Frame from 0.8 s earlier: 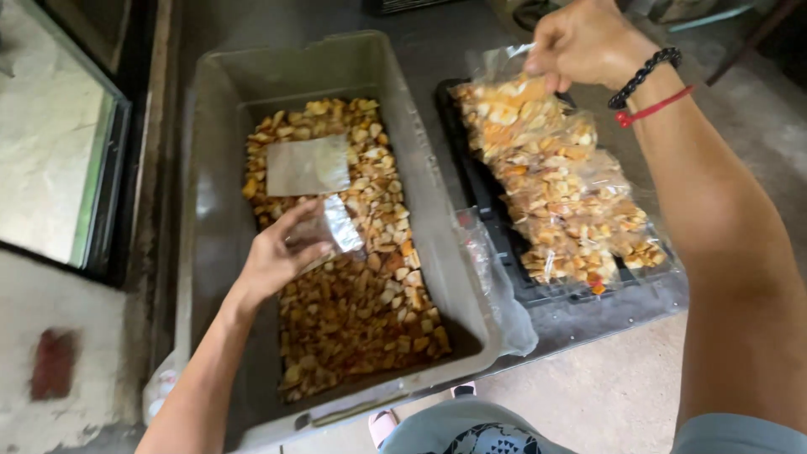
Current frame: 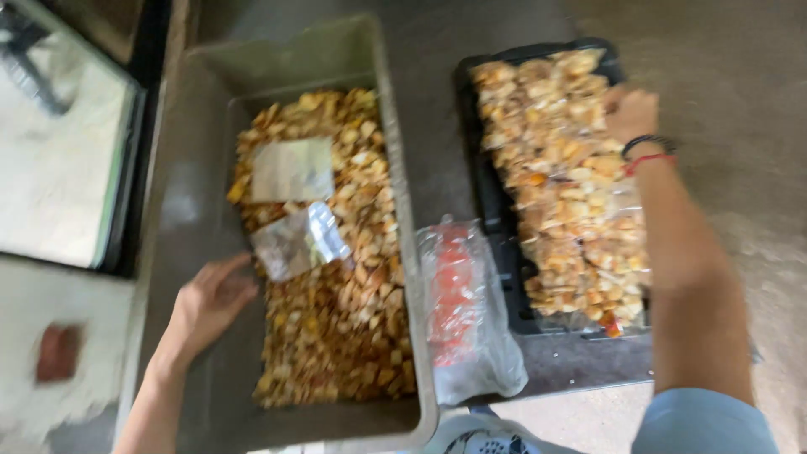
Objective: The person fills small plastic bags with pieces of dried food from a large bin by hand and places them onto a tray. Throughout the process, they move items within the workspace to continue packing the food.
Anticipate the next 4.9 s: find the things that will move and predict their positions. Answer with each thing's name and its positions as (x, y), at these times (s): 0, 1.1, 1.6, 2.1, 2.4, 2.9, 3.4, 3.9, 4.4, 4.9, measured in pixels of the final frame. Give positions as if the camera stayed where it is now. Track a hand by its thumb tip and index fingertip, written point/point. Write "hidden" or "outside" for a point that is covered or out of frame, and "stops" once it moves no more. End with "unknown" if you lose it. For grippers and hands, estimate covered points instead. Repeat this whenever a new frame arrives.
small bunch of empty clear bags: (299, 242) (299, 242) (313, 272) (239, 286) (241, 308) (268, 347) stops
small clear plastic bag: hidden hidden hidden hidden hidden (226, 252) (217, 276) (219, 286) (226, 286) (281, 258)
flat stack of clear plastic bags: (293, 170) (293, 170) (293, 170) (293, 170) (293, 170) (293, 170) (293, 170) (293, 170) (295, 206) (231, 290)
left hand: (251, 291)/(247, 256) (243, 270)/(206, 236) (264, 275)/(241, 249) (194, 261)/(197, 257) (216, 258)/(214, 258) (190, 252)/(195, 250) (196, 271)/(196, 260) (197, 274)/(197, 259) (205, 274)/(202, 255) (263, 255)/(254, 247)
right hand: (610, 106)/(619, 105) (312, 237)/(319, 227) (297, 241)/(309, 239) (319, 220)/(327, 218) (257, 252)/(269, 247) (256, 224)/(260, 231) (343, 267)/(350, 214) (348, 271)/(350, 217) (360, 265)/(359, 224) (319, 257)/(308, 246)

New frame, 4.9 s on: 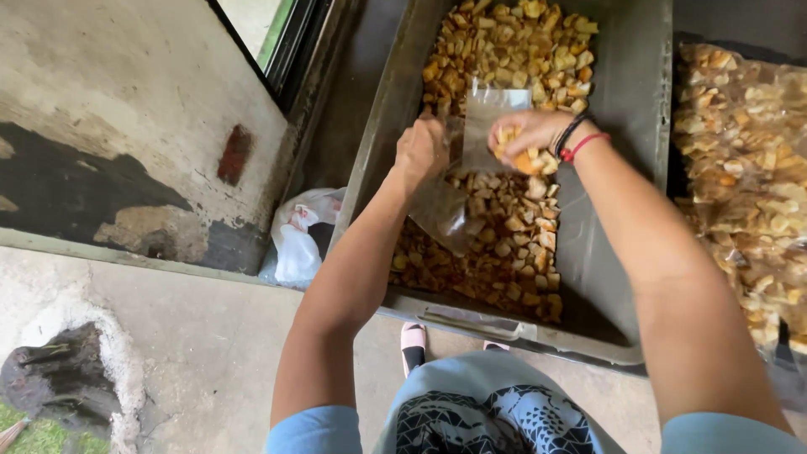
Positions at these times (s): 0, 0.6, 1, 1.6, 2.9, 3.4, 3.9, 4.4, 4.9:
small clear plastic bag: (454, 151) (469, 173) (460, 169) (435, 122) (466, 169) (474, 168) (468, 175) (504, 145) (501, 146)
flat stack of clear plastic bags: (494, 126) (494, 126) (494, 126) (474, 132) hidden hidden hidden hidden hidden
left hand: (439, 141)/(434, 130) (459, 173)/(459, 156) (470, 171)/(455, 145) (432, 113)/(415, 73) (480, 168)/(467, 143) (467, 171)/(464, 145) (461, 176)/(480, 137) (497, 192)/(486, 130) (504, 183)/(508, 157)
right hand: (506, 163)/(493, 150) (477, 137)/(469, 129) (485, 125)/(477, 118) (494, 139)/(496, 136) (504, 139)/(499, 133) (507, 132)/(503, 126) (509, 172)/(473, 161) (515, 112)/(522, 115) (516, 123)/(508, 118)

